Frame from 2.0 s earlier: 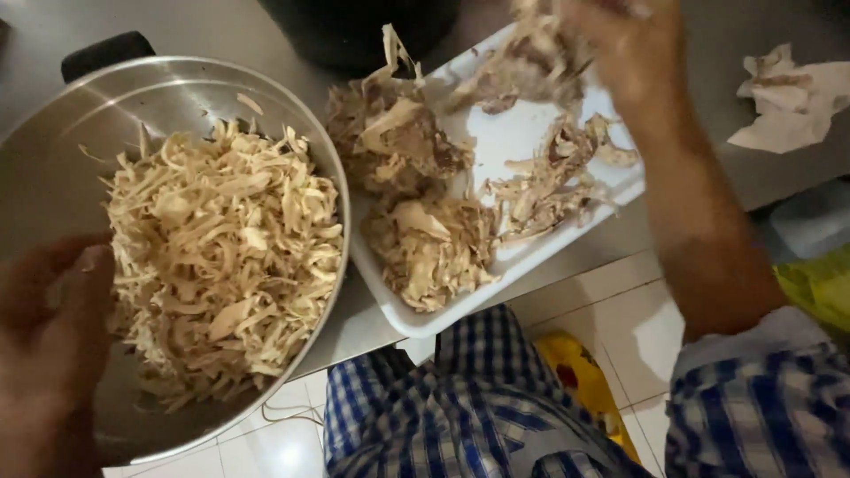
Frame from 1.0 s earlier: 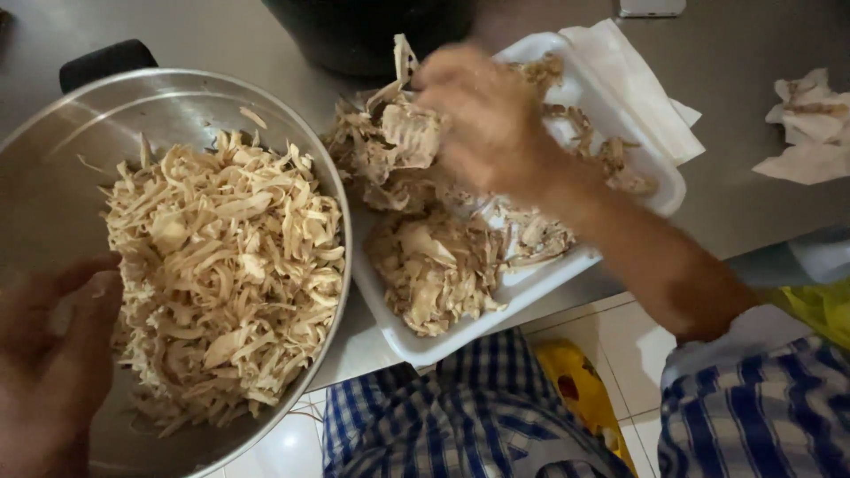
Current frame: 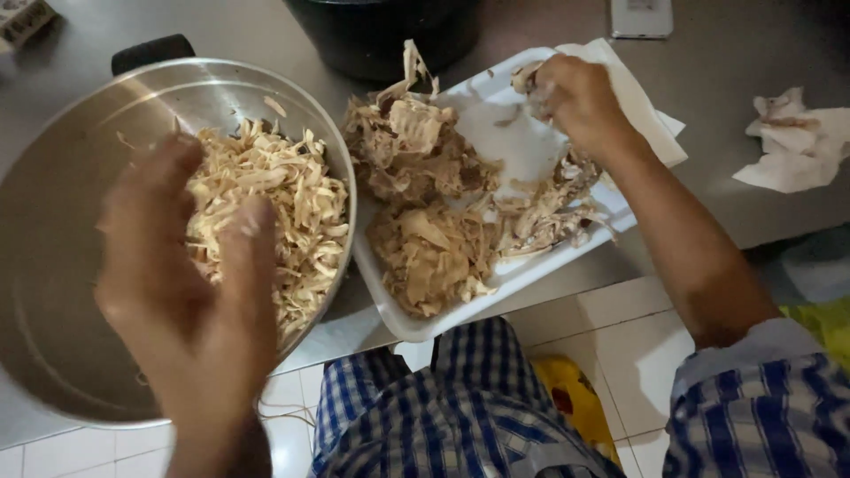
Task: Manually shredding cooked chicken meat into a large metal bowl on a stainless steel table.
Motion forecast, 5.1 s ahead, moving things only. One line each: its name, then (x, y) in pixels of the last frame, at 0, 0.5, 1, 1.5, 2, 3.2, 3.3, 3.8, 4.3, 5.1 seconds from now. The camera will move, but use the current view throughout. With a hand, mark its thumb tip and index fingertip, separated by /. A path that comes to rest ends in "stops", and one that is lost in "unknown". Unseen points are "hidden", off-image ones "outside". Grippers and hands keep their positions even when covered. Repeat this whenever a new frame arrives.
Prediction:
bony chicken piece with meat: (534, 85) (588, 118) (575, 155) (561, 177) (556, 137) (551, 156) (552, 154) (580, 159) (565, 182) (518, 148)
left hand: (252, 196)/(204, 143) (539, 153)/(509, 120) (535, 168)/(494, 116) (523, 171)/(517, 146) (526, 161)/(518, 141) (505, 175)/(503, 177) (509, 179)/(511, 172) (507, 181)/(502, 191) (496, 188)/(487, 174) (441, 239)/(451, 250)
right hand: (557, 94)/(540, 92) (627, 99)/(618, 96) (577, 164)/(587, 126) (563, 171)/(569, 145) (569, 160)/(573, 149) (532, 179)/(545, 155) (536, 174)/(548, 152) (531, 174)/(572, 143) (529, 204)/(563, 179) (553, 167)/(526, 121)

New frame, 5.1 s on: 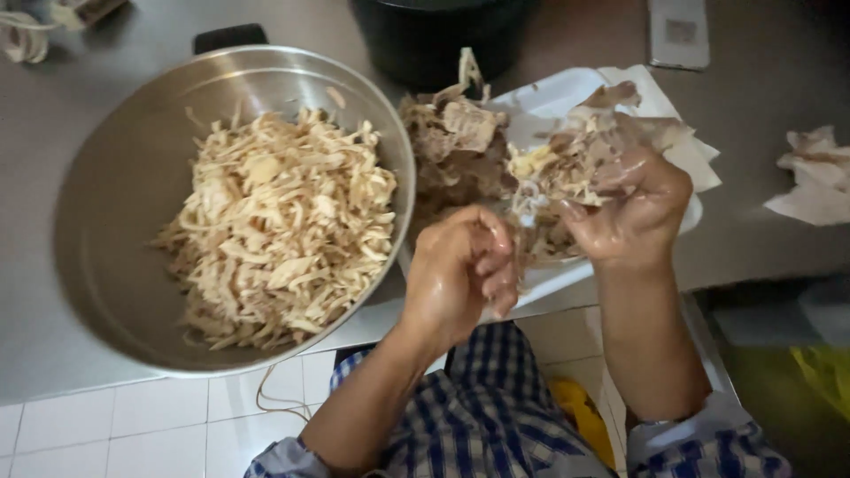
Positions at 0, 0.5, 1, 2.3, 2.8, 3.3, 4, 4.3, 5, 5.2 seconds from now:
bony chicken piece with meat: (584, 153) (445, 131) (407, 132) (372, 168) (384, 174) (384, 172) (376, 156) (376, 169) (373, 176) (375, 160)
left hand: (496, 234)/(505, 246) (281, 213)/(297, 202) (280, 213)/(293, 187) (308, 244)/(295, 209) (331, 246)/(310, 224) (329, 241)/(300, 239) (266, 189)/(249, 179) (299, 190)/(311, 180) (293, 190)/(309, 185) (306, 197)/(313, 195)
right hand: (607, 177)/(585, 132) (460, 175)/(448, 159) (426, 168)/(412, 127) (349, 208)/(341, 179) (366, 212)/(347, 199) (360, 208)/(341, 181) (341, 181)/(327, 151) (347, 204)/(338, 181) (319, 221)/(311, 181) (331, 217)/(316, 178)

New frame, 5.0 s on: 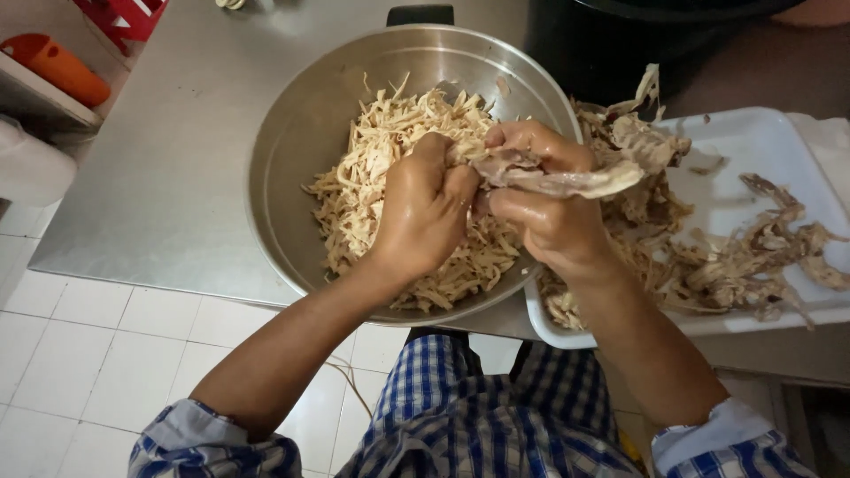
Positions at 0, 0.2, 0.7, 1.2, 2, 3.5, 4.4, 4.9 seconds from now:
bony chicken piece with meat: (545, 173) (551, 157) (556, 145) (555, 145) (550, 161) (550, 152) (547, 176) (553, 160)
left hand: (463, 169)/(472, 167) (473, 178)/(474, 177) (467, 180)/(474, 184) (453, 191)/(459, 172) (449, 181)/(457, 153) (460, 192)/(471, 179) (456, 193)/(461, 186) (452, 204)/(474, 169)
right hand: (479, 204)/(486, 164) (490, 202)/(492, 162) (508, 189)/(513, 176) (525, 200)/(517, 188) (495, 181)/(500, 160) (493, 145)/(493, 169) (477, 215)/(494, 166) (500, 198)/(500, 162)

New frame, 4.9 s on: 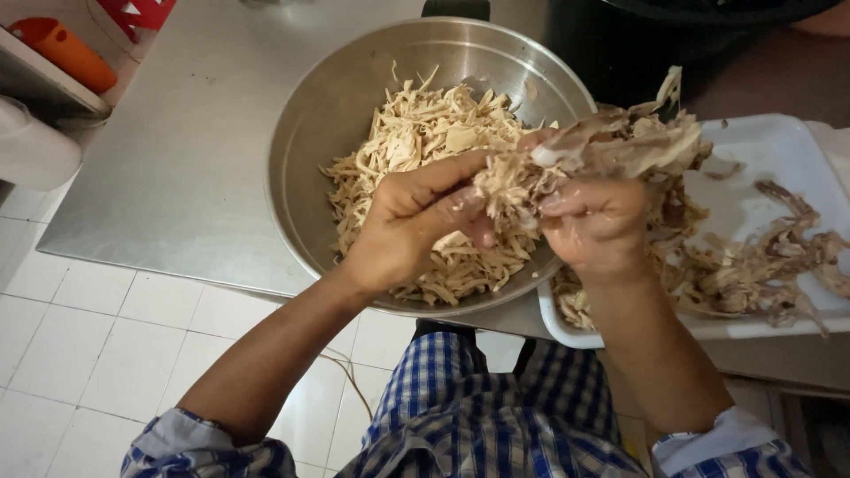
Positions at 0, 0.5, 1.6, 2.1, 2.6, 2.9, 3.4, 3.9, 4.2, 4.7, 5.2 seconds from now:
bony chicken piece with meat: (580, 159) (586, 167) (590, 158) (521, 142) (480, 149) (480, 158) (466, 169) (464, 149) (482, 165) (504, 167) (506, 186)
left hand: (477, 200)/(500, 166) (502, 207)/(515, 184) (450, 161)/(456, 168) (464, 172)/(477, 168) (438, 150)/(454, 173) (460, 159)/(478, 162) (450, 148)/(459, 172) (428, 118)/(430, 152) (466, 151)/(477, 167) (480, 159)/(482, 147) (461, 174)/(454, 174)
right hand: (523, 197)/(525, 160) (537, 197)/(533, 179) (551, 191)/(534, 168) (548, 154)/(501, 154) (535, 182)/(545, 130) (485, 174)/(478, 154) (482, 180)/(484, 188) (555, 150)/(536, 169) (489, 175)/(481, 147) (484, 173)/(482, 169) (487, 183)/(475, 176)

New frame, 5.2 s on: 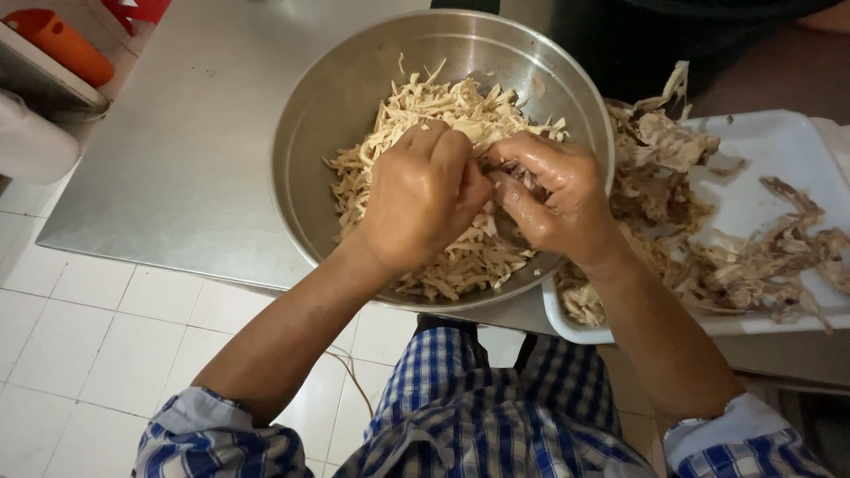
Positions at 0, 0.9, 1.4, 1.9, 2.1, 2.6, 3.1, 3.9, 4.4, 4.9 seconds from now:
bony chicken piece with meat: (511, 179) (514, 180) (500, 191) (498, 175) (489, 167) (470, 172) (470, 184) (453, 179) (454, 178) (466, 192)
left hand: (466, 166)/(459, 167) (477, 182)/(470, 187) (467, 193)/(454, 192) (429, 157)/(441, 142) (479, 200)/(480, 142) (448, 173)/(453, 166) (453, 184)/(465, 167) (425, 183)/(435, 147) (431, 170)/(442, 137) (439, 167)/(456, 182)
right hand: (492, 176)/(481, 168) (485, 200)/(482, 177) (484, 220)/(485, 211) (476, 179)/(475, 170) (480, 164)/(480, 149) (471, 161)/(466, 151) (485, 165)/(468, 174) (528, 122)/(511, 124) (496, 151)/(474, 136) (512, 163)/(474, 152)

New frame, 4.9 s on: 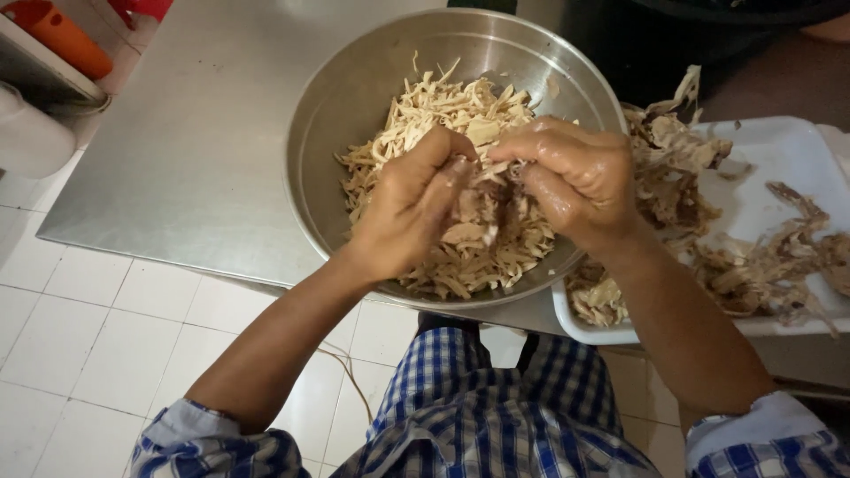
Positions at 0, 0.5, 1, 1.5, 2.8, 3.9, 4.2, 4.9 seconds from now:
bony chicken piece with meat: (485, 190) (483, 192) (486, 173) (473, 183) (538, 154) (514, 122) (531, 134) (529, 142)
left hand: (460, 164)/(475, 180) (437, 174)/(463, 170) (469, 162)/(479, 138) (458, 149)/(466, 159) (516, 139)/(538, 110) (464, 89)/(496, 112) (478, 159)/(494, 66) (464, 129)/(466, 136)
right hand: (530, 162)/(493, 150) (511, 160)/(488, 151) (530, 144)/(510, 145) (502, 172)/(505, 191) (528, 152)/(555, 150) (513, 146)/(535, 105) (542, 165)/(535, 143) (594, 131)/(564, 152)

